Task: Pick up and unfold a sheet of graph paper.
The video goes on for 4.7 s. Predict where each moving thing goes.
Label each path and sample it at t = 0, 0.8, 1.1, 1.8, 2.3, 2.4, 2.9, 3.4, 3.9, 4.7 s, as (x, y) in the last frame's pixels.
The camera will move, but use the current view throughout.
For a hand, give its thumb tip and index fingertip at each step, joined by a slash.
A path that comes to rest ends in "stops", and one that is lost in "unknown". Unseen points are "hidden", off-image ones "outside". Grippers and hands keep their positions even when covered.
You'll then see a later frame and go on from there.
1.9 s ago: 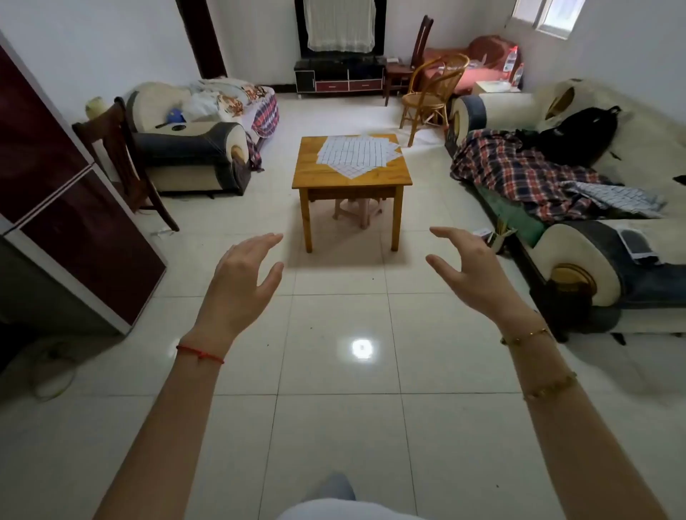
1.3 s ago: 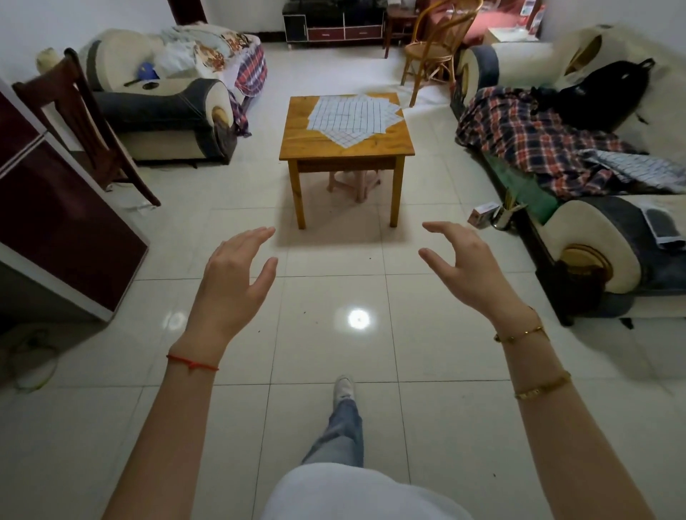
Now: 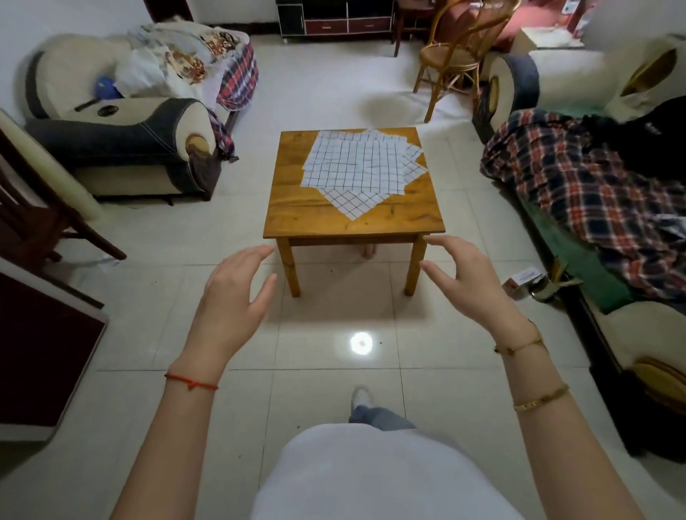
white grid-patterned sheet: (355, 166) (355, 166) (355, 166) (355, 166) (355, 166) (354, 166) (355, 168) (356, 148) (358, 138) (371, 111)
left hand: (272, 277)/(272, 245) (305, 144)/(303, 127) (305, 114)/(305, 98) (301, 135)/(303, 128) (302, 174)/(302, 169) (304, 177)/(304, 172) (310, 183)/(308, 176) (330, 139)/(330, 139) (353, 113)/(350, 112) (341, 77)/(340, 77)
right hand: (422, 261)/(424, 237) (391, 145)/(393, 135) (379, 114)/(381, 107) (344, 123)/(345, 121) (329, 173)/(331, 171) (328, 178)/(330, 175) (332, 178)/(332, 176) (344, 143)/(348, 138) (367, 116)/(362, 111) (386, 54)/(386, 52)

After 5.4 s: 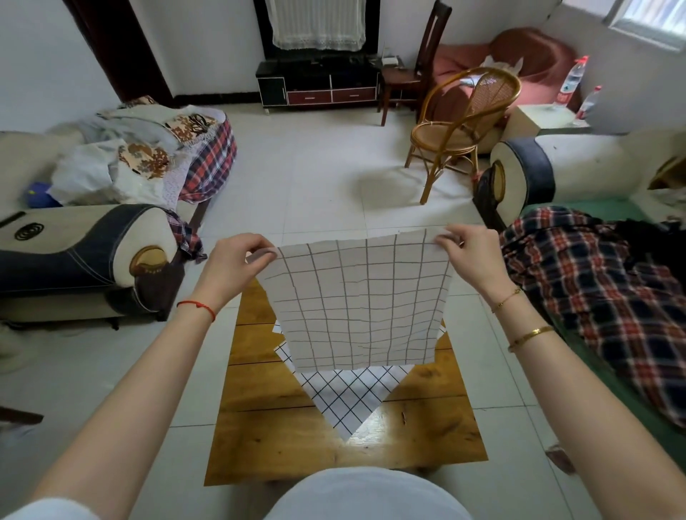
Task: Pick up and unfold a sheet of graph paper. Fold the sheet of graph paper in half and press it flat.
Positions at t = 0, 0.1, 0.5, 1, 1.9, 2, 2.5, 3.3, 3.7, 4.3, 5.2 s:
white grid-patterned sheet: (358, 305) (354, 304) (347, 305) (339, 304) (338, 328) (335, 325) (332, 329) (332, 352) (335, 358) stops
left hand: (275, 254)/(273, 253) (274, 251)/(274, 249) (261, 258)/(263, 250) (258, 255)/(260, 250) (276, 275)/(281, 272) (275, 278)/(281, 273) (272, 315)/(278, 313) (270, 374)/(282, 371) (292, 341)/(294, 326) (297, 353)/(295, 329) (296, 352)/(291, 329)
right hand: (436, 235)/(438, 244) (437, 238)/(439, 243) (441, 247)/(440, 245) (430, 242)/(429, 244) (396, 265)/(390, 264) (397, 268)/(388, 266) (394, 301)/(386, 301) (386, 360)/(381, 356) (382, 313)/(385, 318) (386, 318)/(388, 322) (310, 344)/(310, 328)

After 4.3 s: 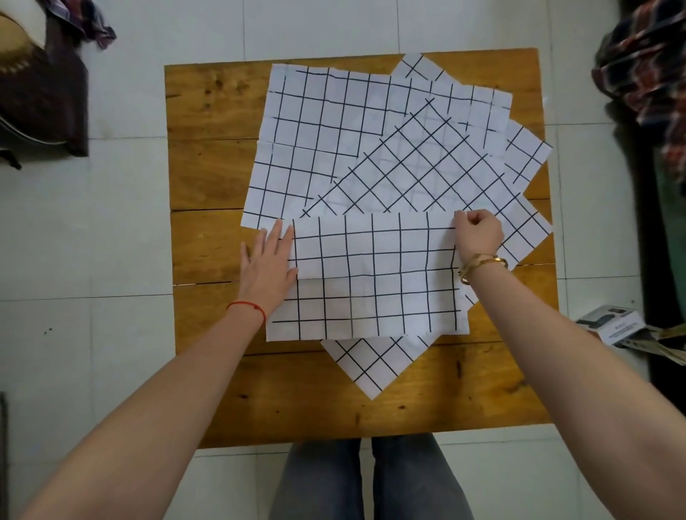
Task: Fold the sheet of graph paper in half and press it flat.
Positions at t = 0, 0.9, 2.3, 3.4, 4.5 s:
white grid-patterned sheet: (368, 277) (367, 274) (364, 279) (387, 272) (396, 281)
left hand: (295, 267)/(287, 224) (293, 265)/(280, 224) (279, 278)/(265, 281) (400, 290)/(382, 239) (349, 289)/(352, 249)
right hand: (461, 214)/(462, 221) (316, 254)/(315, 222) (374, 294)/(370, 268) (402, 268)/(402, 283) (430, 251)/(439, 243)

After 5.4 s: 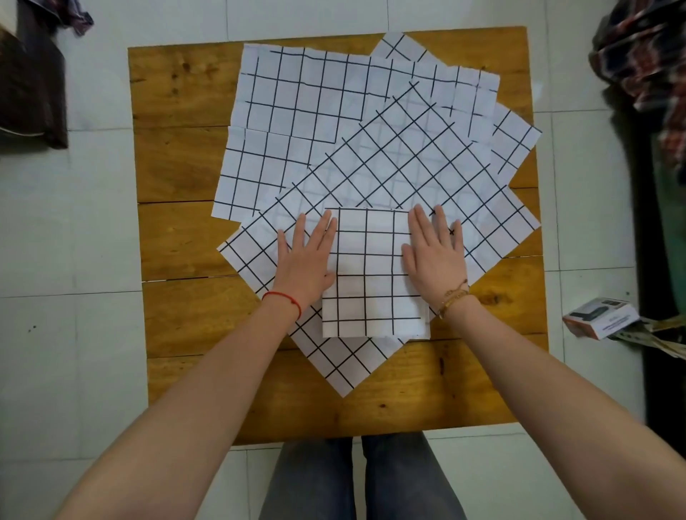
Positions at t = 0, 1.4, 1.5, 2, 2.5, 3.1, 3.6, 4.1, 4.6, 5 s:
white grid-patterned sheet: (374, 273) (372, 291) (373, 293) (369, 296) (371, 317) (363, 305) (365, 303) (362, 306) (358, 312) (324, 327)
left hand: (335, 270)/(331, 218) (328, 278)/(316, 270) (328, 279)/(316, 270) (318, 269)/(308, 265) (321, 276)/(309, 259) (327, 304)/(325, 260) (321, 305)/(324, 260) (317, 303)/(302, 296) (322, 309)/(315, 308) (295, 307)/(286, 303)
right hand: (407, 244)/(416, 213) (420, 275)/(430, 270) (422, 275)/(432, 267) (427, 264)/(420, 256) (426, 261)/(425, 260) (357, 296)/(344, 262) (416, 305)/(409, 268) (390, 262)/(387, 255) (376, 263)/(376, 258) (357, 285)/(360, 280)

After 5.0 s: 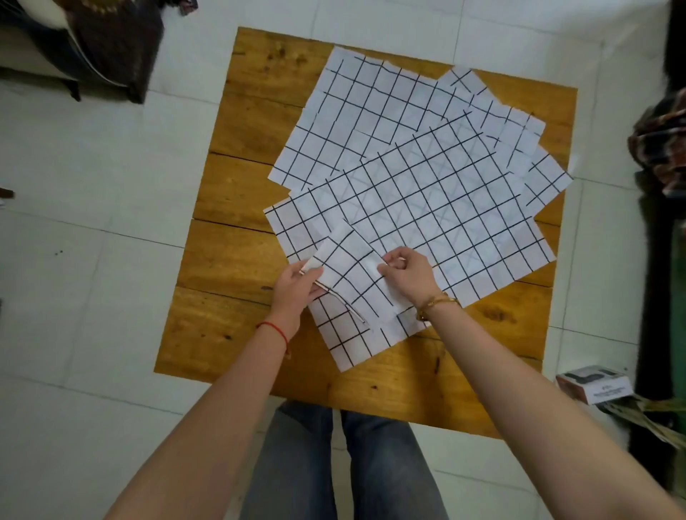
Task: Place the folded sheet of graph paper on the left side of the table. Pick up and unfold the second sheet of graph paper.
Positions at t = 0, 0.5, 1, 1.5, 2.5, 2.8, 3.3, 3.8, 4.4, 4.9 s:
white grid-patterned sheet: (355, 276) (285, 282) (215, 313) (207, 317) stops
white grid-patterned sheet: (411, 229) (411, 229) (411, 229) (411, 229) (408, 236) (416, 231) (434, 229) (433, 230) (460, 231) (451, 213)
left hand: (321, 271)/(313, 268) (255, 285)/(249, 276) (181, 315)/(182, 305) (167, 320)/(168, 302) (297, 299)/(314, 282) (311, 309)/(328, 286) (368, 278)/(359, 286) (394, 255)/(383, 257) (344, 195)/(345, 193) (180, 153)/(196, 121)
right hand: (380, 268)/(384, 263) (311, 282)/(315, 281) (238, 324)/(240, 327) (235, 329)/(244, 334) (337, 348)/(355, 327) (383, 333)/(383, 334) (414, 319)/(439, 296) (522, 288)/(512, 283) outside outside

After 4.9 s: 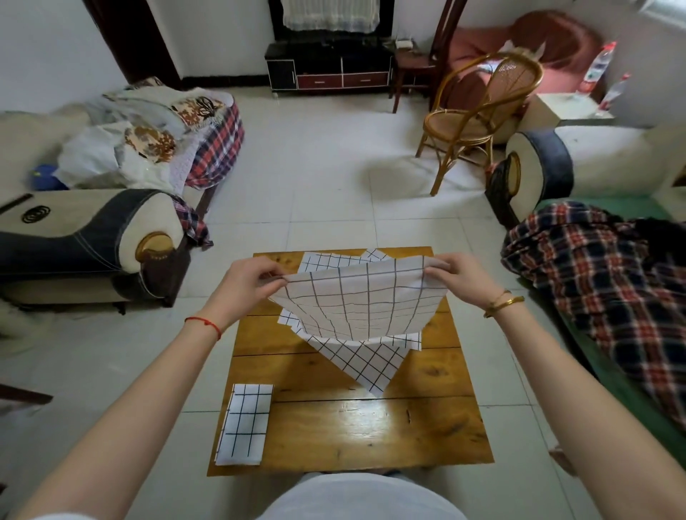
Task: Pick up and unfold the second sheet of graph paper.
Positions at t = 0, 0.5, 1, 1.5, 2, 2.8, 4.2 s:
white grid-patterned sheet: (359, 300) (349, 311) (349, 323) (346, 336) (348, 330) (354, 349) (359, 366)
left hand: (285, 282)/(287, 277) (269, 275)/(271, 270) (278, 263)/(279, 262) (294, 271)/(294, 269) (299, 283)/(299, 281) (305, 370)/(309, 367) (306, 335)/(302, 339)
right hand: (424, 268)/(433, 284) (432, 283)/(441, 294) (425, 269)/(435, 285) (407, 273)/(406, 282) (401, 282)/(398, 286) (412, 355)/(406, 358) (406, 327)/(407, 331)

